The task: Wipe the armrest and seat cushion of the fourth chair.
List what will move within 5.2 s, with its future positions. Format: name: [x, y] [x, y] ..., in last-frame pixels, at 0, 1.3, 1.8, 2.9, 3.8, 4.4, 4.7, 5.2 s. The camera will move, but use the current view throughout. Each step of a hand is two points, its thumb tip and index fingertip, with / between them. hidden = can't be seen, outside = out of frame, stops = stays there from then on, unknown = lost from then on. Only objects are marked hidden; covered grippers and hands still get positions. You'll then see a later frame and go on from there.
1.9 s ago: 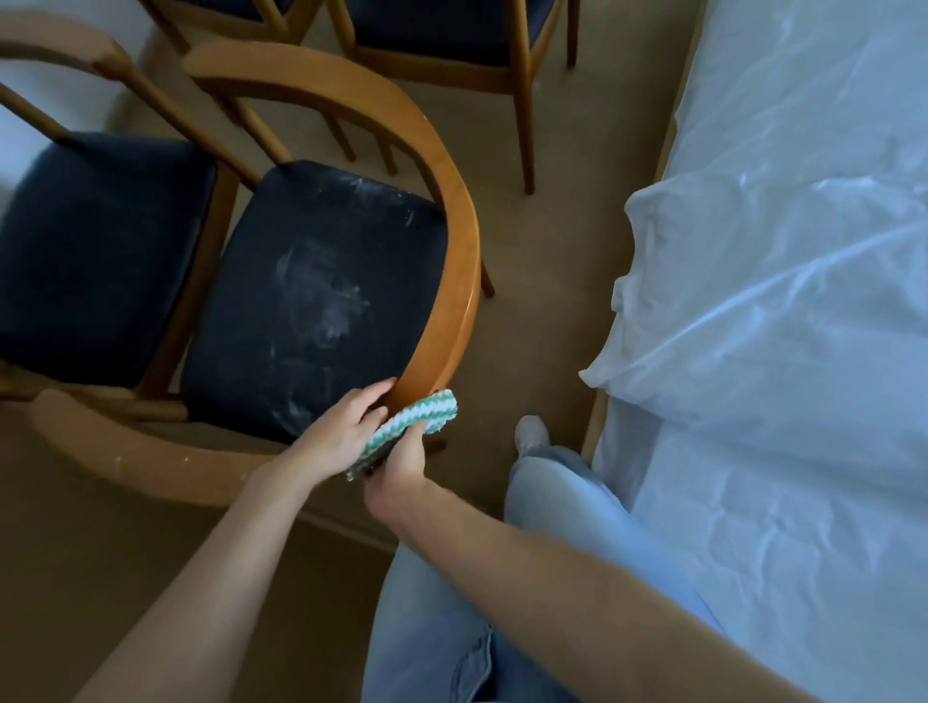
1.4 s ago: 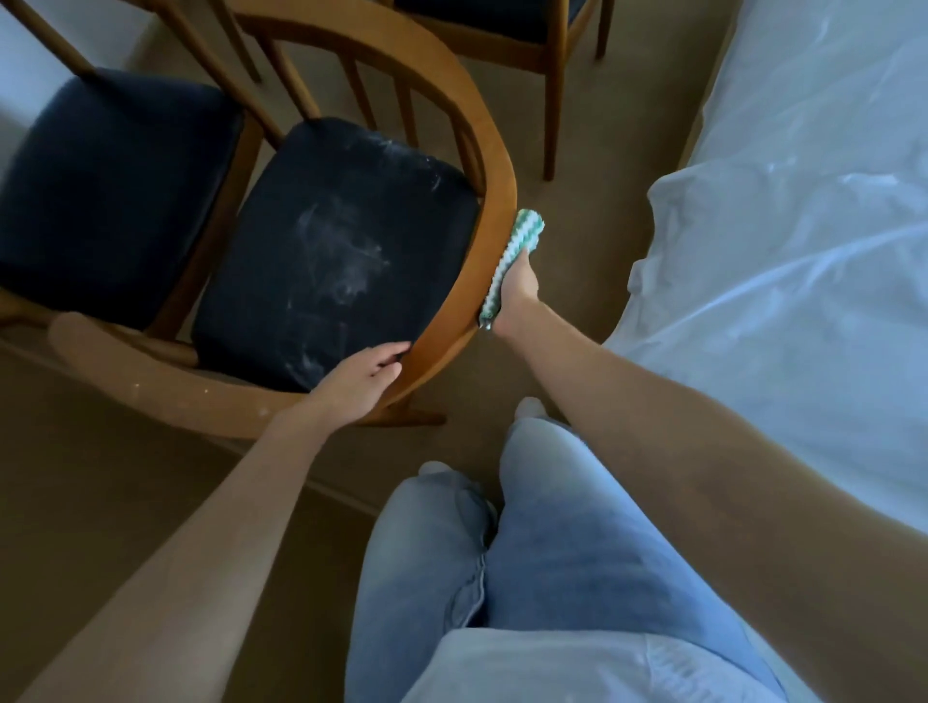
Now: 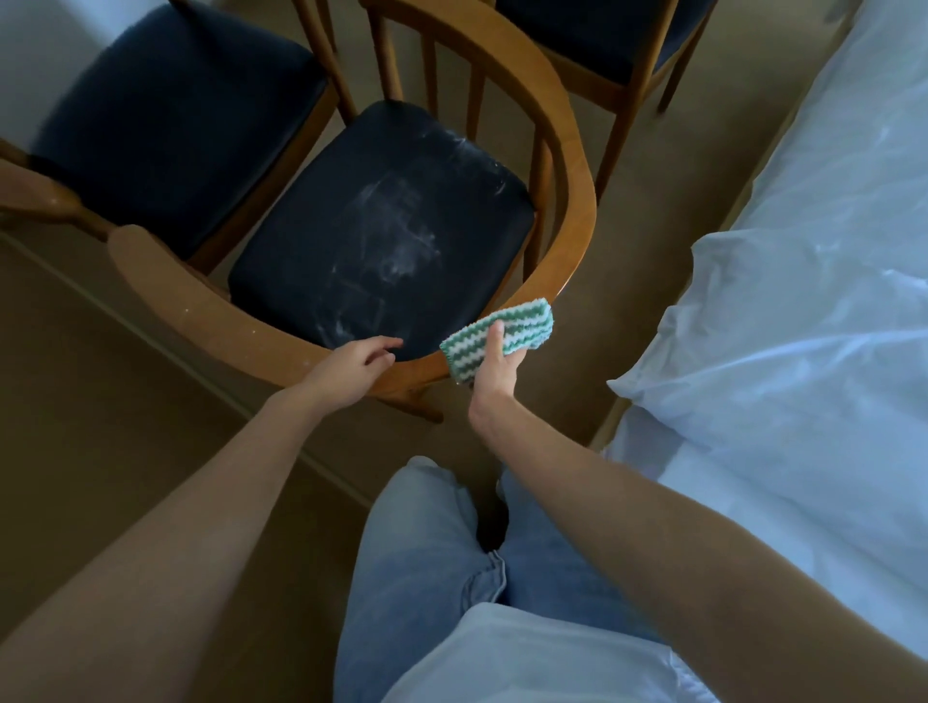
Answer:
green and white striped cloth: [496, 338] [288, 381] [367, 380] [132, 228] [346, 381] [223, 344] [152, 272] [140, 249]
left hand: [391, 351]/[401, 335] [267, 365]/[267, 378] [371, 377]/[340, 406] [123, 229]/[135, 237] [356, 371]/[329, 404] [227, 343]/[194, 354] [156, 274]/[107, 275] [152, 244]/[128, 221]
right hand: [496, 326]/[521, 338] [319, 320]/[312, 340] [335, 303]/[325, 321] [263, 265]/[250, 272] [328, 289]/[320, 299] [323, 295]/[313, 301] [305, 285]/[295, 289] [299, 273]/[293, 276]

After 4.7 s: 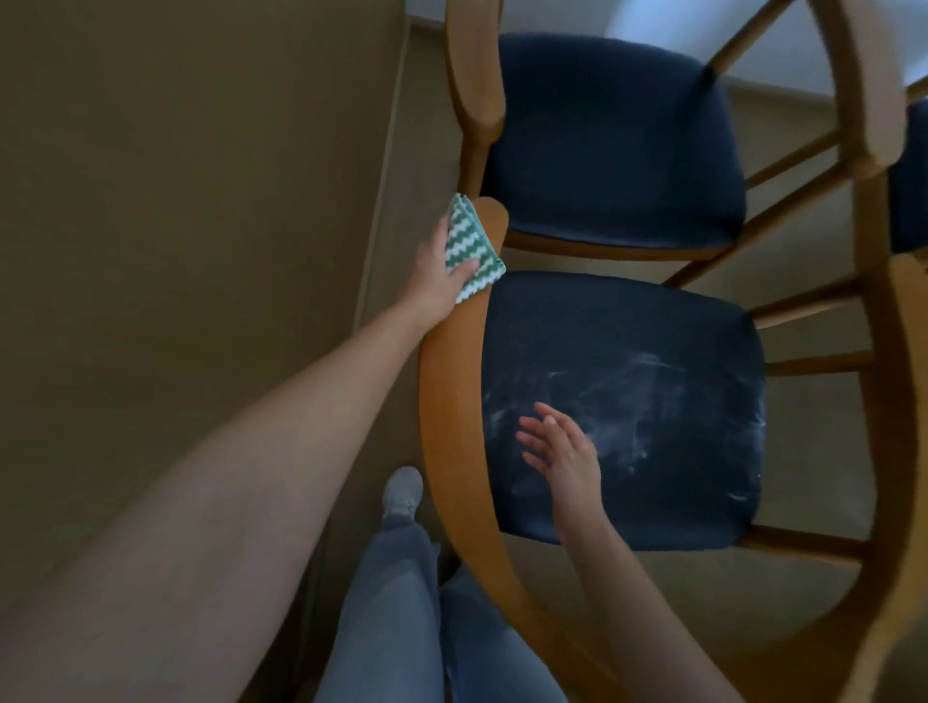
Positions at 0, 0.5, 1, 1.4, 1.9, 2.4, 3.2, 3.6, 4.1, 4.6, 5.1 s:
green and white striped cloth: [471, 249] [489, 226] [457, 424] [501, 580] [458, 380] [486, 225] [461, 427] [507, 550] [473, 507] [472, 277] [474, 265]
left hand: [473, 258]/[446, 210] [501, 237]/[510, 201] [481, 462]/[486, 413] [532, 611]/[526, 560] [484, 403]/[485, 354] [508, 237]/[518, 203] [498, 454]/[499, 408] [522, 559]/[515, 504] [451, 506]/[428, 452] [431, 394]/[417, 342] [432, 400]/[419, 344]
right hand: [546, 416]/[534, 402] [554, 399]/[544, 386] [561, 464]/[565, 431] [573, 514]/[576, 465] [561, 455]/[572, 412] [557, 382]/[575, 345] [570, 446]/[575, 398] [557, 540]/[537, 491] [461, 529]/[479, 460] [462, 283]/[492, 258] [458, 280]/[490, 243]

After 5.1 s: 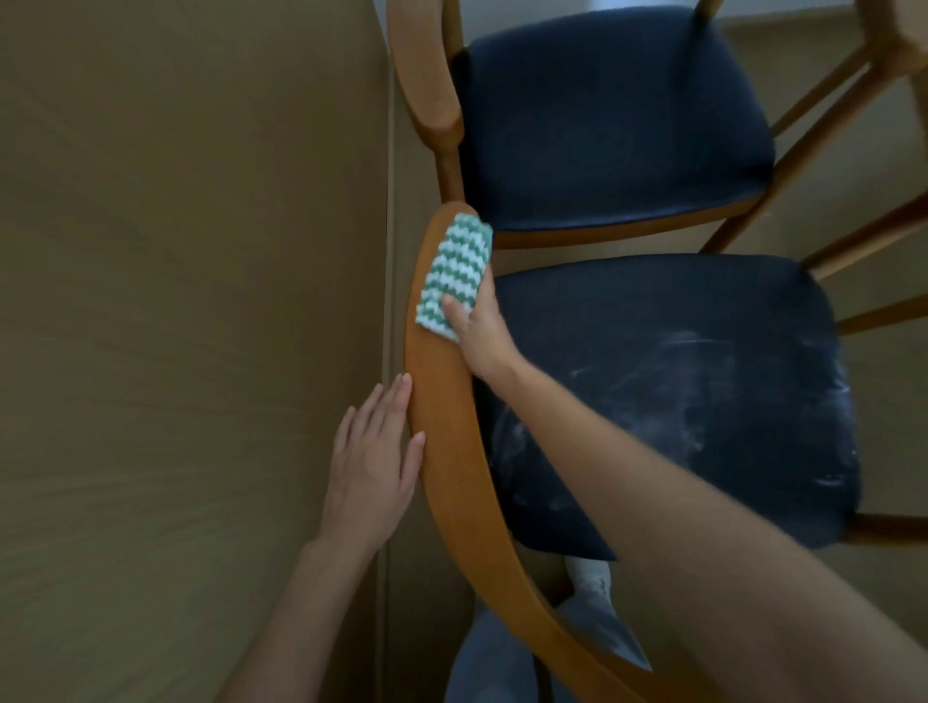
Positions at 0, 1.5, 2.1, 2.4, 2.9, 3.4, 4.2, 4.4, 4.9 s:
green and white striped cloth: [454, 275] [448, 215] [499, 538] [579, 644] [548, 495] [548, 270] [523, 289] [517, 320] [527, 485]
left hand: [422, 426]/[403, 369] [439, 419]/[406, 368] [430, 417]/[400, 374] [433, 417]/[400, 374] [450, 358]/[413, 298] [483, 261]/[474, 193] [481, 259]/[472, 199] [482, 303]/[463, 236] [488, 394]/[470, 324]
right hand: [437, 295]/[469, 249] [442, 219]/[449, 205] [497, 568]/[485, 488] [593, 661]/[567, 620] [553, 482]/[530, 469] [546, 277]/[539, 260] [487, 313]/[482, 287] [484, 354]/[471, 323] [519, 529]/[495, 507]

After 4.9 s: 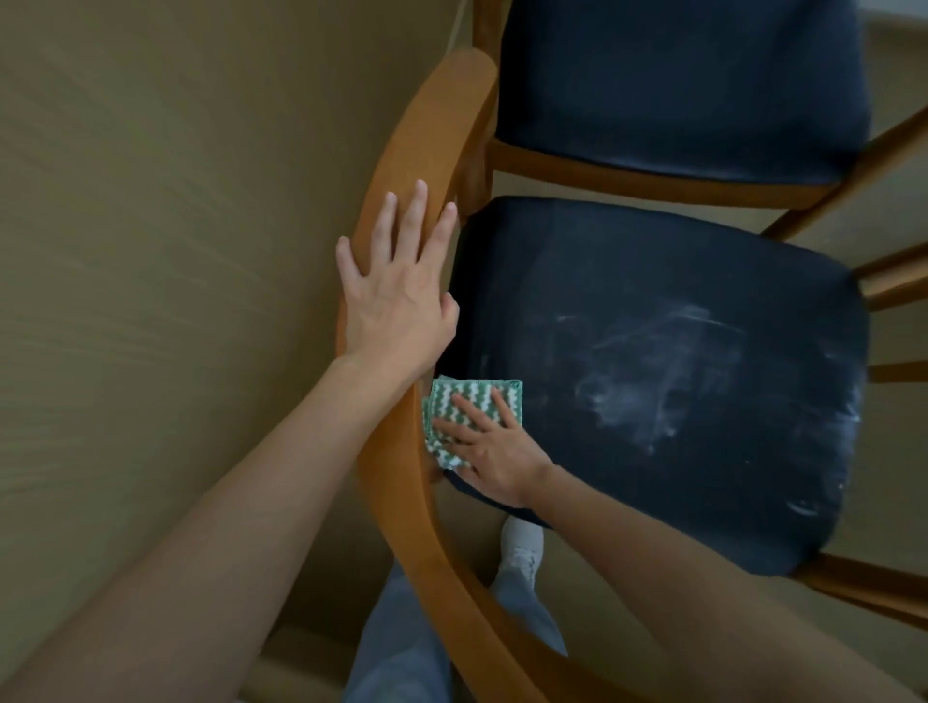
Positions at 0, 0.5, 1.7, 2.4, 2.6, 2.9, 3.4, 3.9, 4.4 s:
green and white striped cloth: [473, 419] [504, 468] [572, 202] [514, 453] [539, 501] [548, 461] [643, 171] [602, 231] [547, 474]
left hand: [448, 285]/[447, 190] [446, 285]/[448, 196] [483, 170]/[494, 79] [452, 363]/[451, 285] [450, 382]/[447, 307] [447, 348]/[456, 279] [485, 199]/[490, 112] [480, 196]/[486, 114] [473, 327]/[477, 245]
right hand: [448, 460]/[432, 433] [502, 525]/[471, 498] [538, 209]/[547, 183] [506, 500]/[474, 466] [552, 554]/[514, 526] [553, 453]/[541, 455] [638, 172]/[639, 171] [568, 254]/[568, 218] [549, 533]/[511, 500]

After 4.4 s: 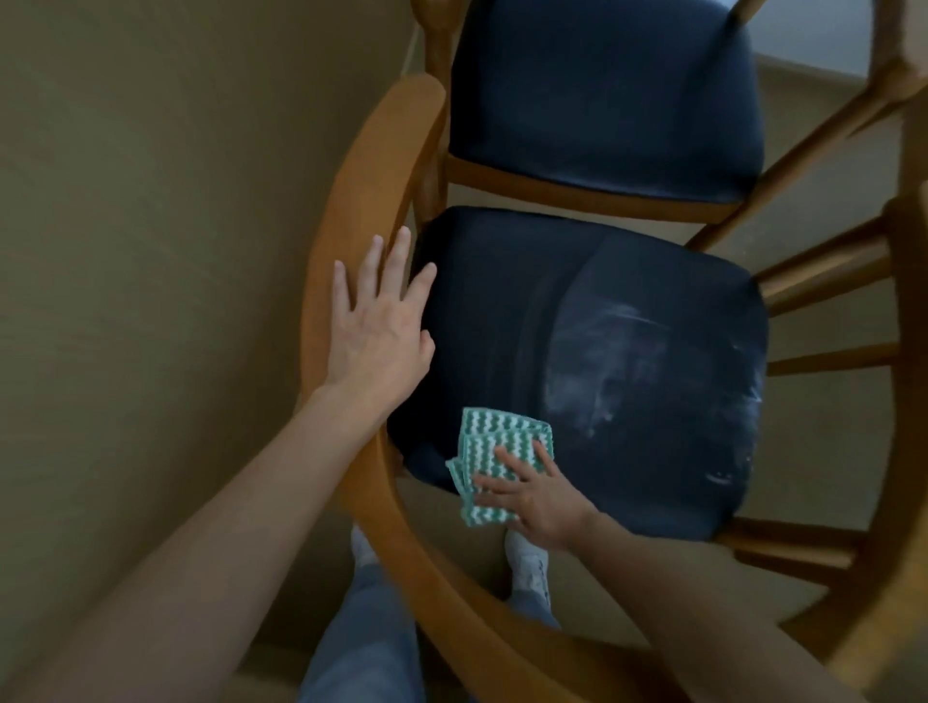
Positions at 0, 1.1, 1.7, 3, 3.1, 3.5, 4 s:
green and white striped cloth: [500, 461] [579, 219] [532, 214] [588, 465] [618, 394] [657, 205] [601, 252]
left hand: [428, 322]/[431, 248] [469, 197]/[478, 122] [469, 202]/[474, 138] [454, 389]/[457, 323] [464, 376]/[469, 310] [506, 333]/[513, 272] [505, 318]/[506, 257]
right hand: [503, 515]/[468, 488] [562, 215]/[564, 205] [513, 222]/[507, 195] [590, 465]/[575, 448] [630, 386]/[614, 385] [655, 202]/[652, 191] [577, 275]/[579, 251]

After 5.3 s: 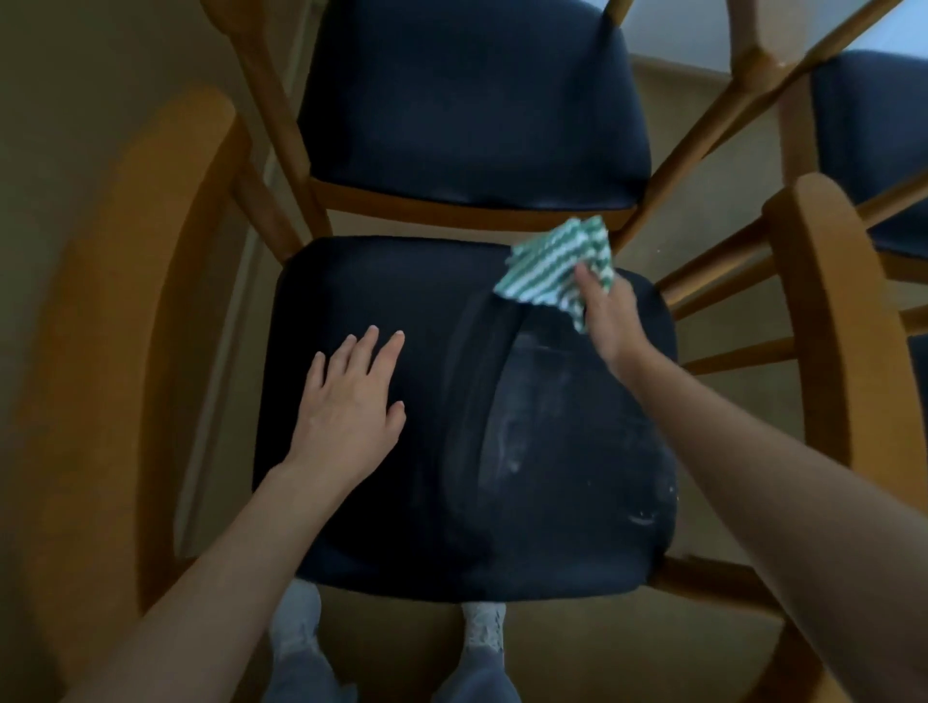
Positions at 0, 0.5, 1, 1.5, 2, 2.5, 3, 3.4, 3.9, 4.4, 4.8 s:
green and white striped cloth: [557, 271] [513, 255] [444, 478] [522, 609] [530, 440] [590, 214] [541, 282] [511, 465] [504, 571] [604, 262] [554, 262]
left hand: [403, 389]/[393, 314] [410, 358]/[402, 296] [406, 427]/[393, 359] [457, 479]/[438, 400] [542, 457]/[534, 419] [565, 233]/[588, 184] [556, 316]/[585, 265] [521, 532]/[567, 462] [486, 603]/[552, 601] [588, 282]/[587, 239] [590, 277]/[588, 241]
right hand: [577, 263]/[561, 265] [493, 272]/[501, 247] [451, 534]/[428, 496] [531, 633]/[536, 606] [540, 421]/[518, 424] [758, 465]/[763, 405] [753, 460]/[757, 392] [772, 473]/[776, 404] [751, 551]/[767, 479] [770, 430]/[765, 359] [765, 408]/[736, 368]

